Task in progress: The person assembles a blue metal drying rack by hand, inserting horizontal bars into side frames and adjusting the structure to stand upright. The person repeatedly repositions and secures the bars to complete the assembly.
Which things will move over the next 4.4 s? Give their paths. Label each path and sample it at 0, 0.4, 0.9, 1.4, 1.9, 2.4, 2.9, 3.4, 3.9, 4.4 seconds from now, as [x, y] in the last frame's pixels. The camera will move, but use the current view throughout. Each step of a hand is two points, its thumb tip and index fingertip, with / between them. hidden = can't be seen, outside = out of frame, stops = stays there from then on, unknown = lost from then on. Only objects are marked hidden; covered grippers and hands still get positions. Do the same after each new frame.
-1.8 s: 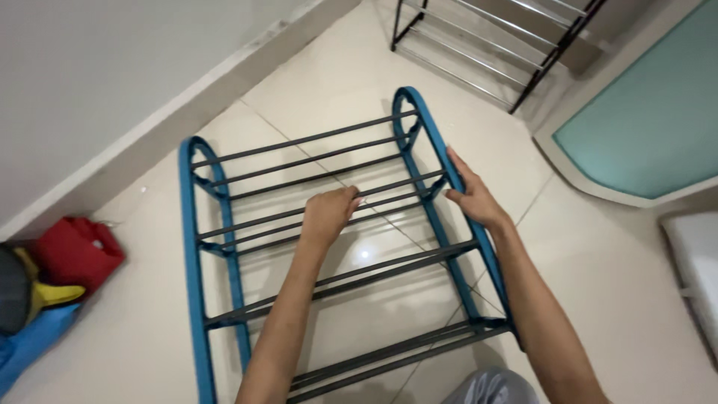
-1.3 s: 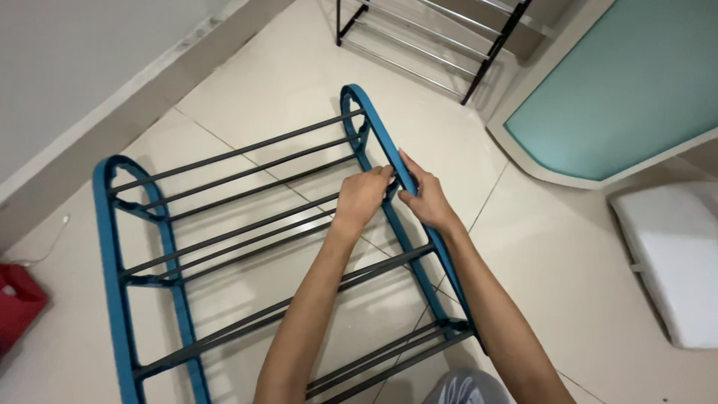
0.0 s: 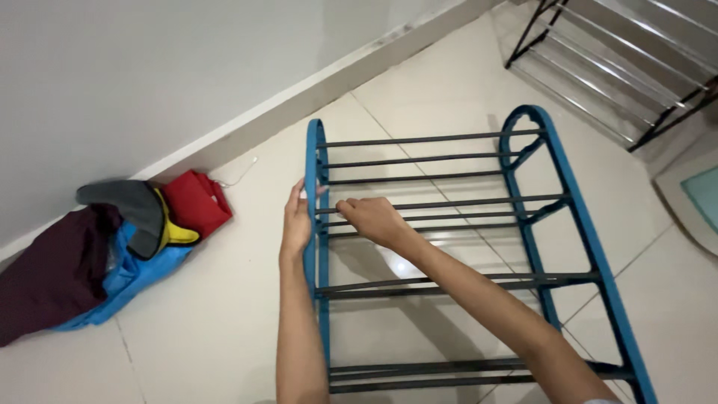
blue rack with black bars: [443, 264] [441, 259] [442, 262] [439, 261] [439, 252] [441, 254] [438, 247] [442, 245] [446, 249] [454, 295]
left hand: [303, 194]/[307, 176] [303, 191]/[308, 176] [305, 191]/[310, 177] [303, 192]/[308, 175] [308, 186]/[309, 170] [316, 202]/[306, 183] [324, 222]/[309, 198] [330, 172]/[309, 161] [323, 162]/[310, 137] [326, 206]/[312, 179]
right hand: [346, 214]/[348, 210] [345, 216]/[343, 214] [342, 216]/[344, 214] [351, 215]/[341, 210] [351, 211]/[346, 206] [357, 229]/[349, 201] [362, 266]/[377, 274] [392, 180]/[395, 169] [412, 170]/[417, 135] [401, 195]/[408, 180]

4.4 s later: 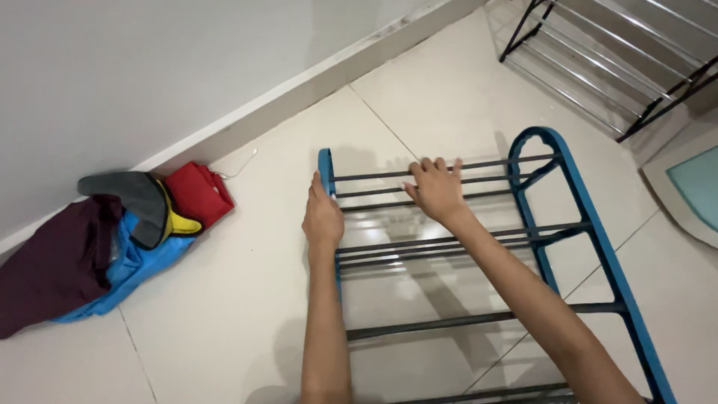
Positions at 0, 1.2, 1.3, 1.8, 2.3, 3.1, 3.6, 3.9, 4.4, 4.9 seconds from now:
blue rack with black bars: [458, 286] [464, 290] [463, 289] [463, 289] [464, 289] [466, 291] [454, 290] [448, 290] [432, 277] [427, 272]
left hand: [330, 198]/[315, 171] [323, 184]/[322, 175] [324, 184]/[322, 174] [324, 182]/[323, 173] [324, 184]/[323, 175] [331, 184]/[323, 170] [347, 193]/[343, 174] [341, 190]/[336, 171] [478, 163]/[479, 152] [527, 149]/[529, 150]
right hand: [405, 186]/[412, 171] [350, 185]/[340, 180] [350, 184]/[339, 181] [345, 183]/[341, 181] [349, 184]/[338, 180] [355, 193]/[347, 176] [497, 184]/[498, 156] [562, 186]/[573, 156] [558, 180]/[561, 147] [560, 175]/[564, 145]

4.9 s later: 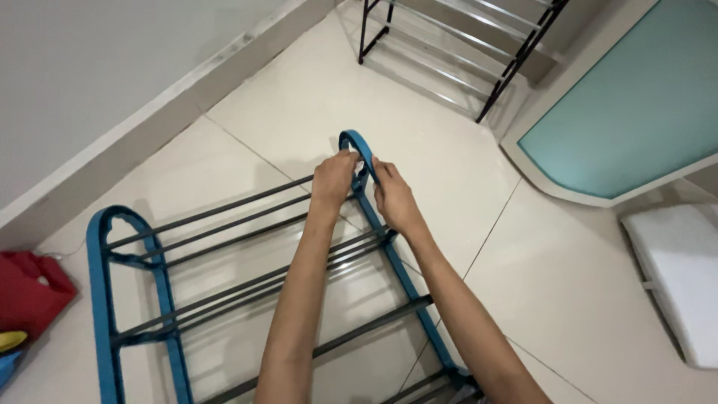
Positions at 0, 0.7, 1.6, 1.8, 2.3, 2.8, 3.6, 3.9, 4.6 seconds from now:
blue rack with black bars: [273, 320] [277, 316] [280, 317] [279, 318] [285, 301] [286, 293] [279, 265] [282, 262] [272, 252]
left hand: [351, 163]/[355, 163] [347, 169]/[352, 162] [348, 167]/[352, 162] [347, 169]/[351, 164] [264, 198]/[251, 179] [176, 285]/[172, 271] [149, 284]/[150, 265] [154, 341]/[157, 319] [138, 309]/[144, 280]
right hand: [379, 186]/[373, 156] [378, 186]/[374, 157] [378, 186]/[373, 157] [377, 186]/[372, 158] [383, 174]/[377, 150] [371, 189]/[379, 166] [373, 206]/[379, 176] [379, 240]/[390, 226] [250, 278]/[236, 263]

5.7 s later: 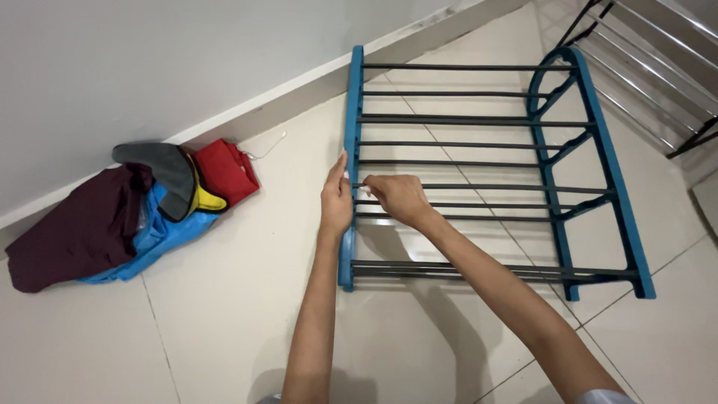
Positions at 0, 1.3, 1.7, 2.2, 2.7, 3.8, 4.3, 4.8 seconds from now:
blue rack with black bars: [471, 172] [474, 171] [471, 179] [464, 199] [462, 198] [455, 199] stops
left hand: [342, 176]/[344, 152] [382, 187]/[379, 177] [386, 204]/[378, 200] [384, 222]/[373, 217] [537, 218]/[530, 211] [576, 215]/[573, 216] [571, 215]/[583, 209] [578, 216]/[580, 214]
right hand: [368, 190]/[369, 189] [409, 194]/[397, 183] [537, 202]/[536, 194] [578, 219]/[611, 176] [597, 228]/[618, 187] [620, 210]/[618, 188] stops

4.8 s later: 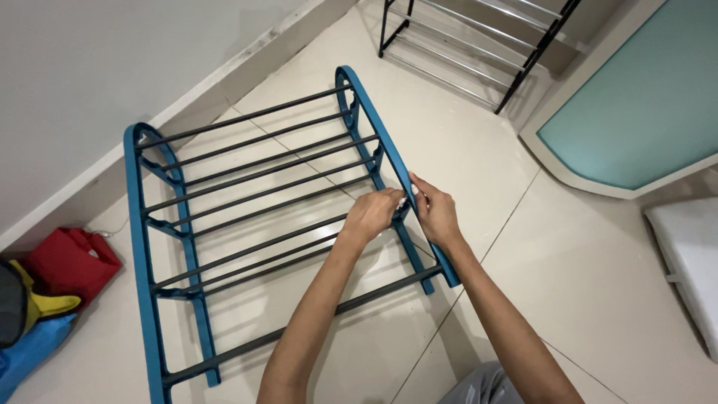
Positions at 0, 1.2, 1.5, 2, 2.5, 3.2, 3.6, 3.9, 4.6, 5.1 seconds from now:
blue rack with black bars: [279, 223] [280, 221] [286, 221] [282, 213] [302, 182] [297, 177] stops
left hand: [394, 202]/[397, 199] [396, 202]/[399, 199] [360, 215]/[361, 210] [218, 257]/[213, 249] [204, 249]/[200, 218] [202, 245]/[194, 222] [200, 228]/[194, 210] [193, 229]/[194, 210] [198, 228]/[200, 210] [200, 230]/[198, 210]
right hand: [418, 191]/[410, 171] [410, 193]/[410, 172] [403, 194]/[411, 171] [401, 187]/[407, 167] [426, 166]/[433, 153] [225, 279]/[222, 269] [226, 271]/[220, 269] [222, 271]/[220, 269] stops

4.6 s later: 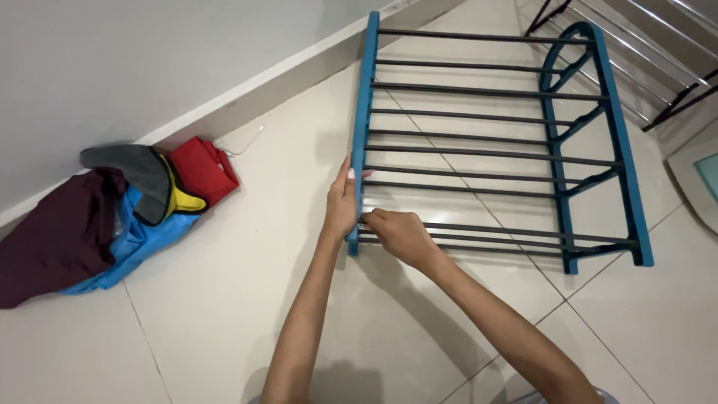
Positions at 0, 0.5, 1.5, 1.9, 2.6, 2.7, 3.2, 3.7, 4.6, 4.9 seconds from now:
blue rack with black bars: [480, 146] [480, 146] [476, 149] [464, 149] [457, 166] [453, 166] [448, 165] [450, 163] stops
left hand: [349, 172]/[349, 153] [350, 174]/[348, 152] [359, 179]/[347, 156] [344, 194]/[331, 169] [554, 263]/[555, 248] [580, 257]/[579, 248] [604, 244]/[606, 242] [613, 249]/[604, 247] [607, 249]/[609, 247] [620, 252]/[610, 249]
right hand: [373, 227]/[364, 220] [375, 227]/[364, 219] [373, 232]/[375, 226] [412, 245]/[424, 237] [634, 218]/[625, 206] [637, 216]/[617, 209] [633, 212]/[609, 206] [640, 215]/[612, 211] [637, 214]/[611, 208] [643, 220]/[620, 215]

